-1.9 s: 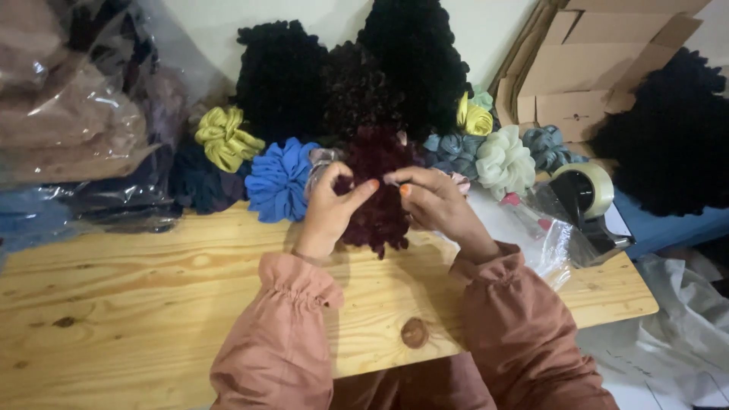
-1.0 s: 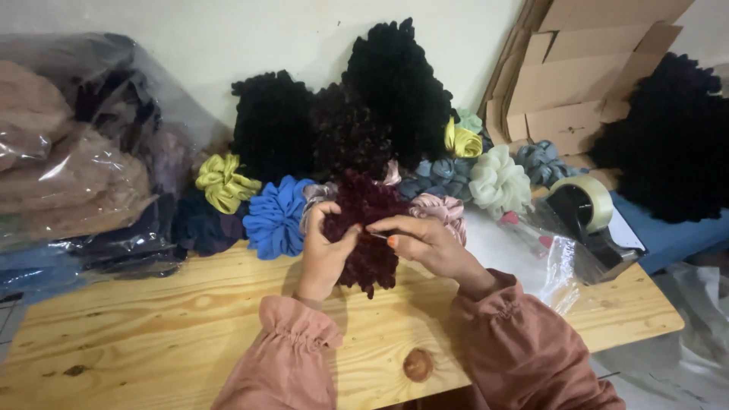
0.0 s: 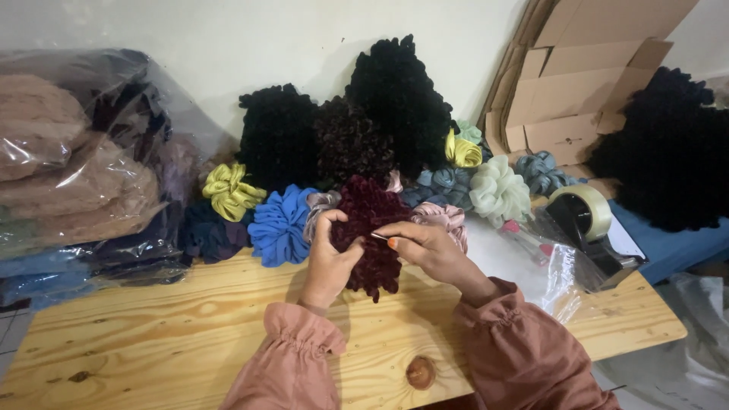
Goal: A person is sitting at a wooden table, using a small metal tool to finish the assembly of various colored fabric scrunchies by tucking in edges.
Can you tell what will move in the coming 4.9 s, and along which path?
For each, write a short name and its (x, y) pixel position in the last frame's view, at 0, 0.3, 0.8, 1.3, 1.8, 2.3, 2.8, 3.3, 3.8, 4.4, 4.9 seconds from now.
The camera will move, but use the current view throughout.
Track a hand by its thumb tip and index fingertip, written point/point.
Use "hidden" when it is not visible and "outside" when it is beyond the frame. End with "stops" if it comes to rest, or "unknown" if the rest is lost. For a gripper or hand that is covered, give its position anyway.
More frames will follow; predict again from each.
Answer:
burgundy velvet scrunchie: (370, 238) (372, 237) (373, 238) (373, 239) (380, 241) (390, 240) (393, 242) (391, 242) (384, 242) (390, 245) (390, 252)
small metal tool: (380, 237) (387, 239) (384, 236) (387, 232) (396, 223) (405, 220) (406, 230) (402, 228) (401, 231) (400, 232) (395, 236)
left hand: (360, 238)/(342, 214) (360, 238)/(347, 217) (366, 232)/(353, 231) (368, 245)/(356, 239) (371, 250)/(364, 240) (384, 250)/(395, 220) (384, 250)/(389, 236) (384, 242)/(381, 240) (380, 238)/(365, 239) (397, 251)/(380, 246) (386, 252)/(369, 238)
right hand: (390, 239)/(373, 229) (397, 240)/(380, 232) (397, 240)/(376, 228) (399, 236)/(382, 225) (409, 229)/(391, 220) (417, 226)/(401, 219) (417, 229)/(401, 222) (416, 234)/(400, 226) (410, 236)/(395, 227) (410, 236)/(395, 228) (403, 237)/(389, 230)

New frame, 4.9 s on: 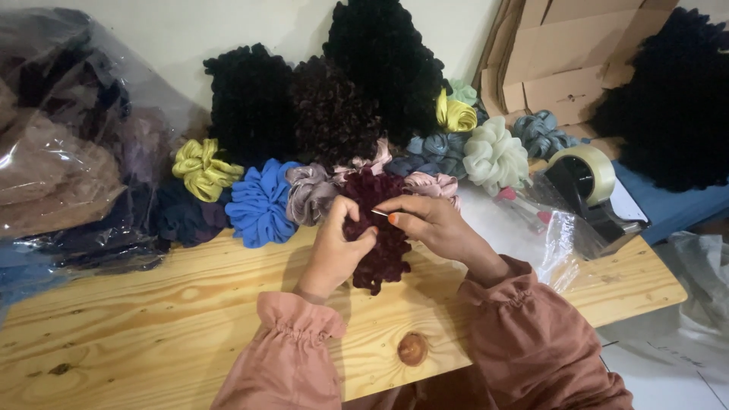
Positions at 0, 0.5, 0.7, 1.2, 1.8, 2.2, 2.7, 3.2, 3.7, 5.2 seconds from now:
small metal tool: (382, 213) (384, 212) (386, 205) (385, 209) (383, 213) (384, 215) (388, 209) (387, 215) (396, 206) (387, 211)
left hand: (373, 229)/(355, 215) (358, 211)/(335, 177) (356, 216)/(345, 192) (355, 206)/(349, 198) (371, 222)/(351, 205) (361, 223)/(357, 201) (349, 208)/(355, 216) (377, 225)/(357, 199) (375, 222)/(376, 207) (368, 233)/(373, 222)
right hand: (390, 214)/(374, 206) (395, 214)/(377, 205) (401, 211)/(381, 201) (399, 213)/(379, 196) (394, 218)/(376, 206) (395, 217)/(378, 209) (405, 214)/(382, 198) (399, 219)/(377, 205) (409, 208)/(387, 196) (400, 215)/(381, 204)

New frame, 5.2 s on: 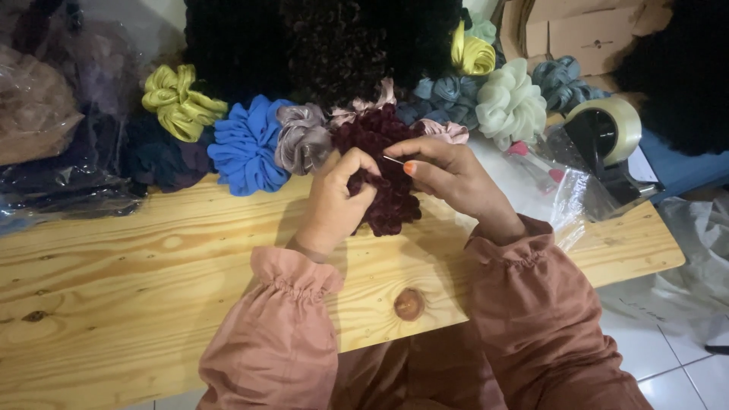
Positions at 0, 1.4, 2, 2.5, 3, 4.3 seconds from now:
small metal tool: (394, 161) (395, 153) (402, 156) (391, 170) (392, 169) (376, 157)
left hand: (370, 184)/(376, 172) (374, 172)/(353, 168) (362, 166)/(362, 152) (372, 172)/(342, 169) (371, 173)/(352, 153) (369, 178)/(352, 126)
right hand: (409, 165)/(388, 152) (408, 159)/(391, 149) (416, 161)/(391, 145) (410, 174)/(385, 167) (405, 172)/(383, 161) (395, 165)/(373, 154)

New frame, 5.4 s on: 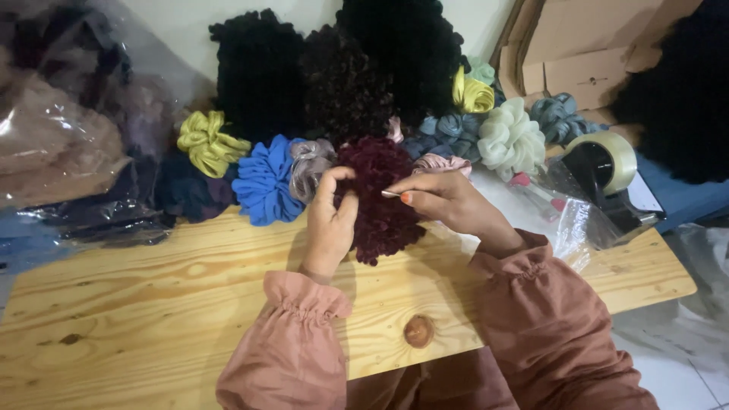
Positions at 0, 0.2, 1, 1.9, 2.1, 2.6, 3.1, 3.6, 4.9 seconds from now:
small metal tool: (392, 194) (402, 183) (378, 189) (385, 195) (386, 194) (385, 192) (393, 195) (395, 197) (391, 189)
left hand: (351, 189)/(354, 169) (350, 197)/(356, 188) (361, 197)/(350, 191) (356, 193)/(353, 176) (355, 199)/(354, 182) (360, 205)/(358, 199) (374, 198)/(353, 202) (372, 197)/(340, 158) (375, 213)/(373, 199)
right hand: (405, 193)/(387, 189) (416, 189)/(395, 174) (392, 191)/(374, 186) (398, 198)/(382, 188) (400, 198)/(381, 190) (398, 196)/(380, 185) (405, 200)/(386, 185) (407, 206)/(394, 194) (405, 195)/(389, 180)

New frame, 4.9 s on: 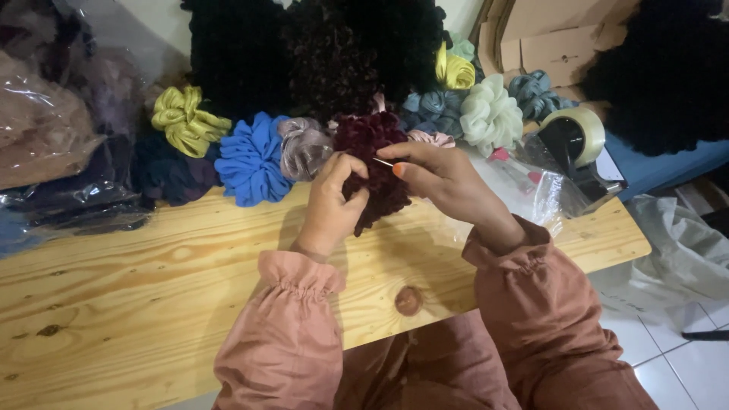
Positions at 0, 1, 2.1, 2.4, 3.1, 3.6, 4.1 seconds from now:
small metal tool: (384, 162) (380, 191) (375, 171) (370, 154) (374, 166) (382, 159) (375, 165)
left hand: (365, 189)/(363, 173) (352, 166)/(339, 153) (344, 168)/(323, 145) (341, 167)/(321, 129) (346, 171)/(338, 131) (346, 177)/(350, 169) (361, 173)/(345, 175)
right hand: (398, 168)/(382, 153) (395, 193)/(376, 170) (386, 171)/(367, 160) (385, 157)/(363, 151) (387, 169)/(366, 161) (395, 163)/(376, 152) (388, 166)/(369, 160)

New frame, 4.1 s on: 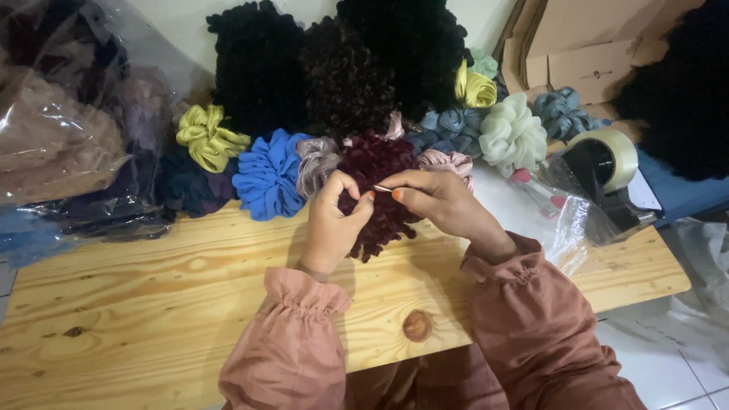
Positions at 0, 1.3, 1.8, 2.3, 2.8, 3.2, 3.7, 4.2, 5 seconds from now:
small metal tool: (384, 189) (385, 188) (390, 184) (384, 187) (396, 176) (386, 196) (389, 182) (389, 194) (387, 192)
left hand: (372, 195)/(355, 197) (351, 195)/(327, 147) (360, 187)/(358, 202) (366, 196)/(352, 194) (360, 195)/(354, 174) (359, 181)/(336, 195) (377, 208)/(356, 198) (364, 193)/(365, 177) (369, 197)/(350, 176)
right hand: (398, 191)/(378, 184) (398, 189)/(379, 182) (402, 184)/(383, 177) (397, 192)/(382, 184) (409, 184)/(392, 168) (397, 194)/(377, 182) (403, 185)/(385, 179) (401, 193)/(381, 182) (401, 196)/(381, 184)

